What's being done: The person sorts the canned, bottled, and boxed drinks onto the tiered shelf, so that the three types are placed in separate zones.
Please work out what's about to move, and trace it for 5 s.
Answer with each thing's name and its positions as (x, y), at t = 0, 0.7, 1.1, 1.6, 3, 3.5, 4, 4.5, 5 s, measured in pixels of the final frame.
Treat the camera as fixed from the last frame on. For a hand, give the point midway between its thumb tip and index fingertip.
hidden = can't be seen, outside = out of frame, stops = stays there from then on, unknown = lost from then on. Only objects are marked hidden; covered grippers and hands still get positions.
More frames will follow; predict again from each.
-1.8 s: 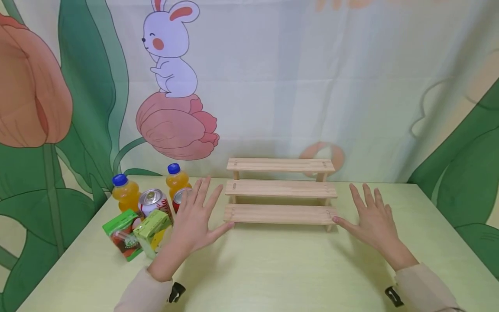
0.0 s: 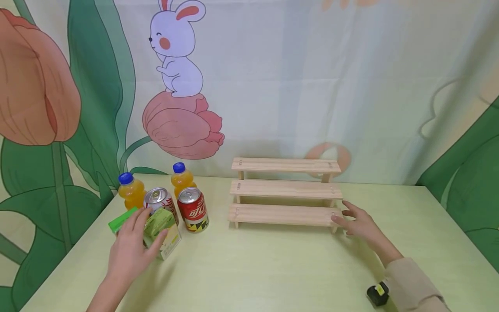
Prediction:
light green and yellow juice box: (163, 232) (162, 233) (164, 234) (164, 236) (184, 221) (194, 214) (205, 208) (218, 201) (236, 196)
left hand: (167, 214) (161, 218) (162, 217) (162, 216) (179, 206) (188, 200) (197, 194) (211, 188) (226, 183)

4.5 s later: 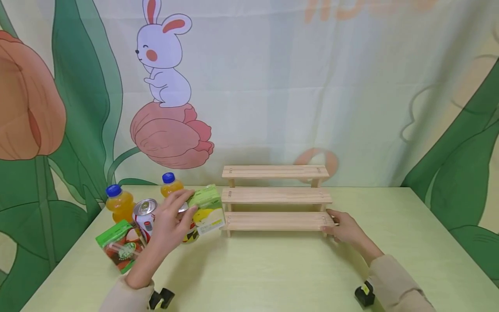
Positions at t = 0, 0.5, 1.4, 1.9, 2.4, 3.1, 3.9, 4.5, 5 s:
light green and yellow juice box: (207, 210) (223, 205) (240, 198) (253, 192) (261, 191) (274, 185) (284, 178) (289, 172) (291, 166)
left hand: (201, 197) (216, 191) (233, 185) (244, 180) (253, 178) (266, 172) (276, 164) (281, 158) (283, 154)

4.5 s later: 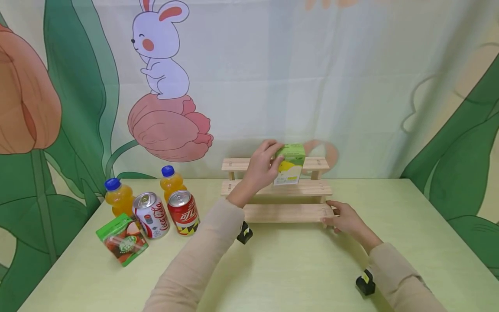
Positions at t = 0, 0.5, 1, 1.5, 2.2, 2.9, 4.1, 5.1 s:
light green and yellow juice box: (289, 165) (291, 159) (292, 157) (294, 147) stops
left hand: (282, 151) (283, 147) (284, 144) (285, 136) (285, 137) (286, 142) (278, 151) (267, 167)

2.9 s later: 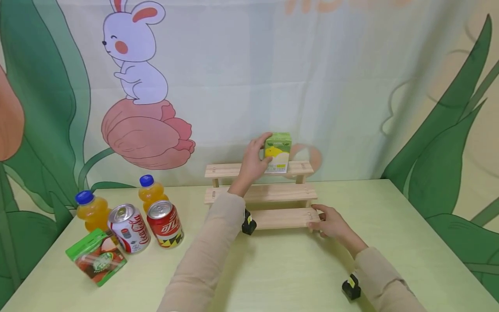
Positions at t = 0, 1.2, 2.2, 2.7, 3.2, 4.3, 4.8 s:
left hand: (270, 146) (262, 156) (252, 173) (246, 182) (241, 190) (226, 209) (217, 213)

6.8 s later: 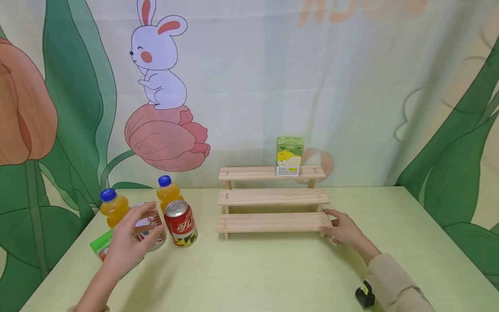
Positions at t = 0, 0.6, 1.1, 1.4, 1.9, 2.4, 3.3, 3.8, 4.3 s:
bright green and red juice box: (102, 246) (102, 246) (102, 246) (102, 246) (102, 246) (102, 246) (118, 252) stops
left hand: (168, 211) (155, 213) (140, 216) (130, 217) (116, 218) (113, 227) (121, 240) stops

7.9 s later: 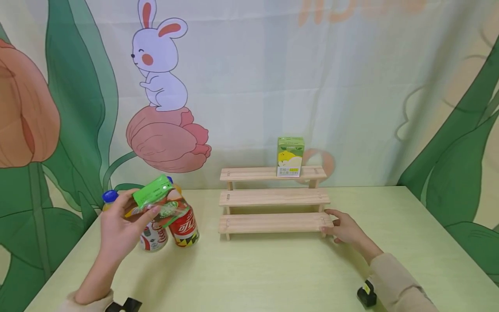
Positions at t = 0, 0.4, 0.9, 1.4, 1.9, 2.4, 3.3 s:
bright green and red juice box: (161, 202) (175, 197) (189, 192) (202, 189) (214, 190) (224, 182) (236, 170)
left hand: (160, 197) (173, 193) (188, 186) (201, 183) (211, 184) (222, 177) (233, 165)

